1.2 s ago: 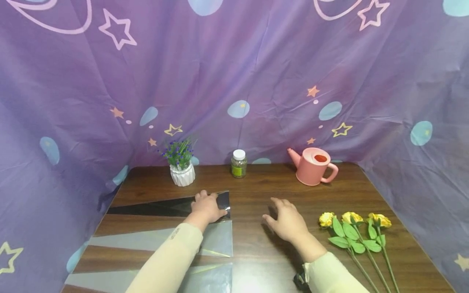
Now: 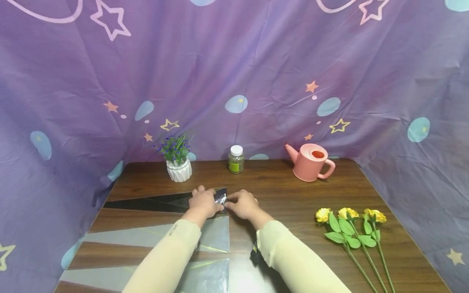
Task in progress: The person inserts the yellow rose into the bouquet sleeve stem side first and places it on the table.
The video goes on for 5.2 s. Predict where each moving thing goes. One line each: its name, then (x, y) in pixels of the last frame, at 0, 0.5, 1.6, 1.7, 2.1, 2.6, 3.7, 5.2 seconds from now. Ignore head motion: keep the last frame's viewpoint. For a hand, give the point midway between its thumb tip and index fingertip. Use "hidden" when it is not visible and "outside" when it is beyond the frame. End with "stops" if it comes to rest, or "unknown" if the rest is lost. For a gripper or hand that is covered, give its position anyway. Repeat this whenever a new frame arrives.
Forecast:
black bouquet sleeve: (173, 203) (174, 203) (180, 202) (180, 201) (183, 197) (184, 199) (184, 200) (188, 199)
left hand: (227, 198) (229, 197) (231, 195) (230, 194) (232, 185) (237, 188) (236, 182) (234, 189)
right hand: (233, 199) (233, 197) (237, 198) (237, 198) (237, 199) (238, 200) (239, 200) (245, 193)

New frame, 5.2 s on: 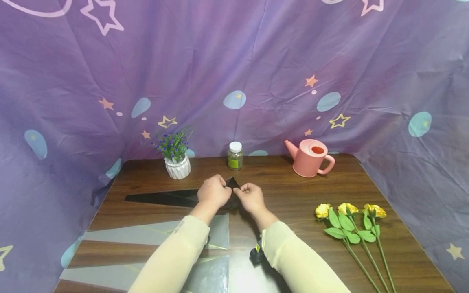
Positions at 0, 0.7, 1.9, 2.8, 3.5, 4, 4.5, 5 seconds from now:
yellow rose: (324, 212) (324, 212) (325, 213) (314, 182) (313, 142) (289, 155) (279, 158) (278, 153)
right hand: (244, 190) (286, 188) (355, 248) (337, 219) (294, 174) (267, 172) (260, 174) (261, 172)

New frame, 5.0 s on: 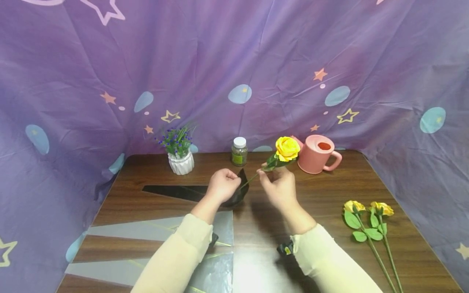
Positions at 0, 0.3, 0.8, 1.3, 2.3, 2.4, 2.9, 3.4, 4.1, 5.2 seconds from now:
yellow rose: (286, 151) (284, 153) (276, 152) (277, 156) (274, 164) (273, 164) (269, 167) (268, 168) (259, 172) (250, 178)
left hand: (245, 179) (248, 176) (249, 176) (251, 176) (252, 175) (252, 175) (253, 174) (252, 175) (251, 172) (251, 171)
right hand: (266, 169) (264, 171) (263, 169) (265, 168) (271, 164) (271, 165) (266, 169) (271, 164) (263, 170) (256, 180)

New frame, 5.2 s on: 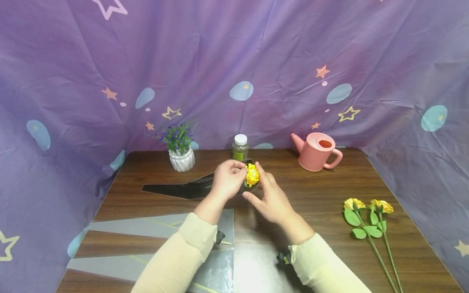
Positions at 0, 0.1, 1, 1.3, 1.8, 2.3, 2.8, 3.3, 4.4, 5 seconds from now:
black bouquet sleeve: (199, 188) (199, 188) (196, 188) (196, 187) (193, 187) (186, 189) stops
yellow rose: (251, 175) (251, 175) (246, 178) (246, 180) (243, 184) (232, 183) (228, 186) stops
left hand: (252, 168) (252, 168) (249, 168) (250, 170) (250, 170) (242, 182) (234, 184) (231, 185) (232, 217) (232, 214)
right hand: (257, 177) (256, 178) (262, 175) (261, 176) (253, 179) (249, 185) (242, 193) (248, 194) (248, 215) (241, 220)

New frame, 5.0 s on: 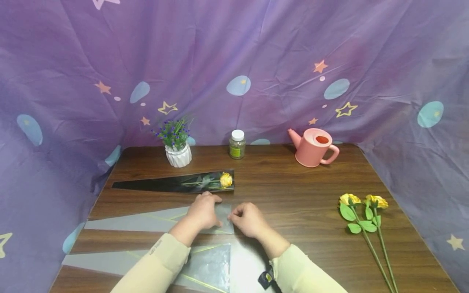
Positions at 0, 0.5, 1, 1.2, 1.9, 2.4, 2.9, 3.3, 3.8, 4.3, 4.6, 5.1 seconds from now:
translucent gray bouquet sleeve: (169, 220) (177, 218) (183, 220) (185, 220) (188, 219) (188, 215) stops
yellow rose: (350, 200) (350, 200) (350, 200) (350, 200) (350, 200) (350, 200) (350, 200) (350, 200) (350, 200) (349, 199) (348, 188) (342, 156)
left hand: (229, 210) (234, 195) (245, 196) (247, 197) (240, 195) (238, 200) (239, 201) (238, 198) stops
right hand: (237, 216) (245, 208) (248, 210) (248, 210) (252, 206) (256, 207) (300, 191) (360, 196) (368, 221) (364, 225) (364, 217) (336, 188)

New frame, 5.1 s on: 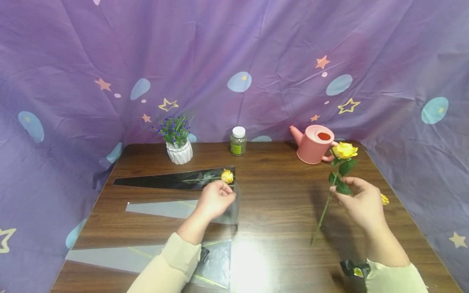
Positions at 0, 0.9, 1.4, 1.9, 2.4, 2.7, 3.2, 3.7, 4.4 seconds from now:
translucent gray bouquet sleeve: (188, 209) (189, 209) (192, 209) (194, 208) (200, 207) (201, 207) (199, 206) (200, 205) (202, 203)
yellow rose: (344, 153) (330, 142) (304, 149) (289, 158) (280, 166) (276, 169) (276, 175) (277, 176) (277, 182)
left hand: (240, 194) (243, 195) (244, 194) (245, 191) (250, 188) (251, 187) (250, 185) (250, 187) (253, 189)
right hand: (338, 185) (298, 166) (284, 172) (274, 176) (267, 182) (263, 184) (259, 188) (271, 182) (270, 187)

